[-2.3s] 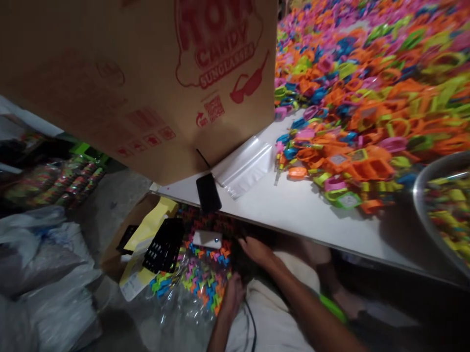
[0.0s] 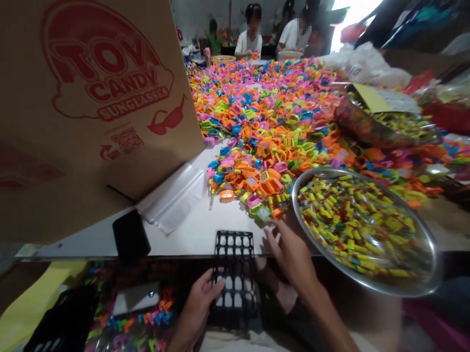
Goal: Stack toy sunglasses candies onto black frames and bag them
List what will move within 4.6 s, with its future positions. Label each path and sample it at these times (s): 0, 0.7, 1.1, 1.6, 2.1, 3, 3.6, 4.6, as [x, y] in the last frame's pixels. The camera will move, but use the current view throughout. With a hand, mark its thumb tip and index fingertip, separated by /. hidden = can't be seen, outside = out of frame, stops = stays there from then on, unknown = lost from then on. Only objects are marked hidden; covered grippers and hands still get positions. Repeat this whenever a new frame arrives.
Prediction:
black plastic grid frame: [234, 277] [249, 272] [253, 261] [260, 266] [273, 268] [251, 252] [257, 270] [254, 331]
green toy candy watch: [261, 212] [255, 218] [255, 208] [316, 248] [324, 268] [267, 227] [292, 240] [269, 228]
left hand: [225, 281]/[226, 270] [236, 259]/[245, 262] [239, 258]/[249, 260] [250, 286]/[255, 270] [245, 279]/[246, 273] [259, 266]/[256, 282] [261, 290]/[262, 286] [219, 319]/[231, 312]
right hand: [267, 232]/[264, 225] [265, 218]/[258, 213] [257, 217]/[257, 211] [281, 249]/[285, 246] [291, 264]/[293, 264] [254, 226]/[262, 224] [268, 236]/[269, 241] [258, 239]/[262, 242]

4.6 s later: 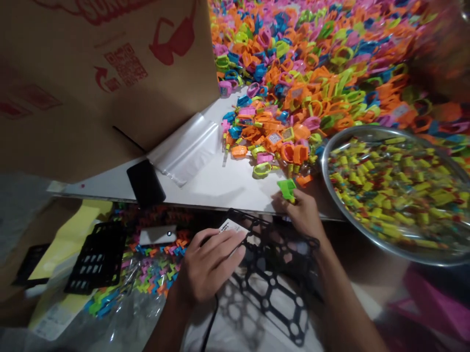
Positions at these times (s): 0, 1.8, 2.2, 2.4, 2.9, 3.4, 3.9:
black plastic grid frame: [272, 272] [306, 259] [264, 236] [261, 235] [256, 233] [259, 221] [257, 216]
green toy candy watch: [287, 189] hidden [338, 275] [270, 201] [244, 194] [240, 186] [235, 179]
left hand: [235, 258]/[246, 254] [313, 274]/[301, 245] [256, 231]/[258, 229] [251, 225]/[259, 226] [254, 223]/[256, 231] [240, 191]/[241, 187] [240, 187]/[239, 189]

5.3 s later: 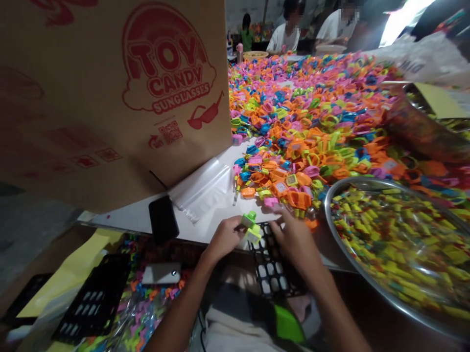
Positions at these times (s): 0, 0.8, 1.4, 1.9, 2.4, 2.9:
black plastic grid frame: [270, 260] [267, 255] [266, 254] [266, 255] [269, 251] [275, 239]
pink toy candy watch: [271, 203] [284, 227] [269, 243] [263, 248] [253, 241] [260, 245]
left hand: [244, 231]/[251, 229] [244, 228]/[249, 228] [245, 227]/[248, 227] [244, 228]/[248, 227] [242, 230]/[247, 226] [251, 238]/[253, 240]
right hand: [271, 224]/[269, 217] [265, 234]/[270, 236] [251, 247]/[256, 251] [257, 253]/[258, 258] [255, 252]/[252, 251] [262, 254]/[255, 252]

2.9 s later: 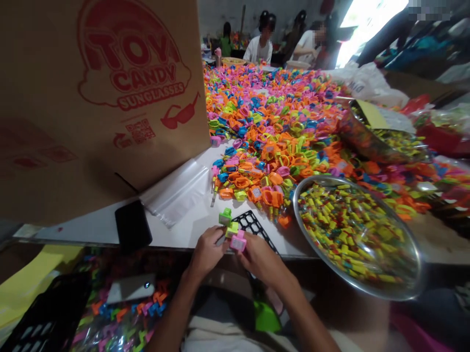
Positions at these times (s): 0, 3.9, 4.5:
black plastic grid frame: [251, 235] [247, 240] [241, 237]
green toy candy watch: [225, 217] [219, 203] [217, 204]
yellow toy candy watch: [232, 230] [222, 215] [223, 216]
pink toy candy watch: [238, 242] [226, 228] [228, 229]
orange toy candy watch: hidden [258, 330] [270, 257]
left hand: [229, 236]/[231, 237] [233, 278]/[235, 310] [235, 253]/[232, 269]
right hand: [240, 250]/[233, 249] [243, 309]/[242, 315] [257, 268]/[258, 269]

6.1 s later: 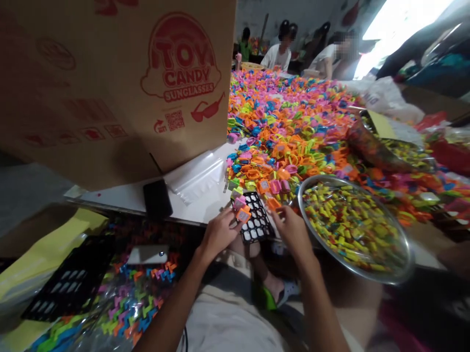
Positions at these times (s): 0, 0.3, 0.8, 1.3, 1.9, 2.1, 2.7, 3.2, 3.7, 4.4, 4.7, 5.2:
black plastic grid frame: [254, 216] [255, 216] [256, 215] [254, 214] [255, 214] [257, 213] [259, 211] [259, 212] [259, 215] [255, 205] [251, 221] [248, 219]
green toy candy watch: [236, 194] [238, 194] [239, 194] [235, 186] [235, 186] [238, 182] [243, 181] [242, 182] [242, 181] [234, 183] [231, 187] [228, 192]
yellow toy candy watch: [238, 199] [239, 200] [240, 200] [239, 195] [239, 195] [240, 191] [244, 190] [243, 190] [244, 190] [236, 194] [233, 196] [229, 203]
pink toy candy watch: [239, 203] [242, 204] [243, 206] [242, 204] [241, 205] [241, 202] [244, 200] [244, 200] [245, 199] [236, 192] [233, 208] [231, 213]
orange toy candy watch: [244, 214] [247, 213] [247, 214] [246, 214] [245, 217] [244, 214] [245, 212] [246, 211] [246, 210] [238, 200] [233, 221] [232, 228]
orange toy candy watch: [272, 203] [272, 208] [264, 227] [251, 227] [250, 229] [248, 226] [248, 224] [249, 225] [249, 223] [242, 211] [236, 234] [236, 239]
orange toy candy watch: [264, 186] [264, 186] [264, 186] [264, 186] [265, 188] [272, 198] [266, 231] [256, 234] [253, 236] [247, 222] [239, 247] [240, 251]
orange toy candy watch: hidden hidden hidden hidden hidden hidden [282, 211] [282, 211] [282, 211] [279, 207] [271, 210] [258, 214]
left hand: [242, 221]/[240, 219] [245, 221]/[239, 225] [245, 221]/[242, 220] [243, 221]/[241, 221] [242, 221]/[240, 223] [244, 218]/[243, 218] [244, 218]/[246, 219] [245, 217]/[247, 218] [243, 219]/[246, 216] [238, 215]/[243, 212] [233, 232]/[239, 228] [226, 205]/[229, 198]
right hand: [268, 215]/[269, 214] [275, 219]/[276, 221] [251, 229]/[256, 235] [251, 234]/[248, 233] [264, 200]/[268, 205] [268, 207]/[270, 217] [251, 233]/[252, 234] [252, 240]/[250, 244] [252, 241]/[248, 240] [266, 214]/[265, 213] [273, 203]/[270, 201] [268, 216]/[267, 221]

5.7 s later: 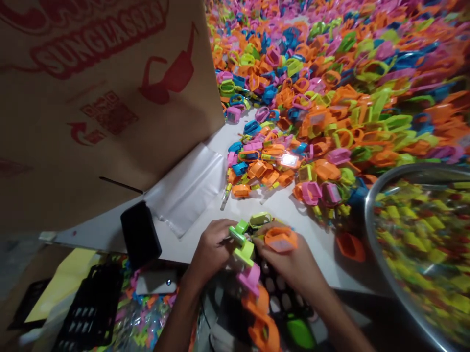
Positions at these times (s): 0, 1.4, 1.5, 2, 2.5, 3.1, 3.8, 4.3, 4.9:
black plastic grid frame: [275, 279] [277, 275] [280, 273] [279, 271] [279, 272] [284, 276] [283, 280] [286, 289] [290, 289]
orange toy candy watch: [257, 303] [257, 303] [259, 302] [261, 300] [262, 300] [263, 300] [264, 309] [264, 312] [265, 308]
orange toy candy watch: [264, 333] [265, 333] [266, 333] [269, 330] [271, 330] [272, 330] [275, 343] [272, 344] [276, 342]
orange toy candy watch: [281, 240] [256, 228] [258, 228] [256, 227] [257, 226] [257, 223] [255, 231] [262, 230] [258, 227]
yellow toy candy watch: [260, 220] [296, 245] [295, 248] [284, 253] [266, 248] [262, 244] [261, 250] [266, 252] [265, 251]
orange toy candy watch: hidden hidden hidden hidden hidden [268, 181] [268, 181] [271, 205] [291, 278]
left hand: [239, 236]/[245, 237] [237, 234]/[245, 239] [238, 233]/[245, 239] [236, 234]/[242, 240] [236, 233]/[244, 238] [240, 238]/[245, 237] [222, 243]/[231, 230] [240, 276]/[245, 270] [250, 276]/[262, 272]
right hand: [259, 240]/[259, 240] [265, 248]/[267, 247] [260, 251]/[260, 248] [260, 255]/[258, 251] [261, 254]/[257, 261] [278, 236]/[265, 225] [269, 205]/[262, 197] [269, 219]/[268, 219] [276, 273]/[285, 283]

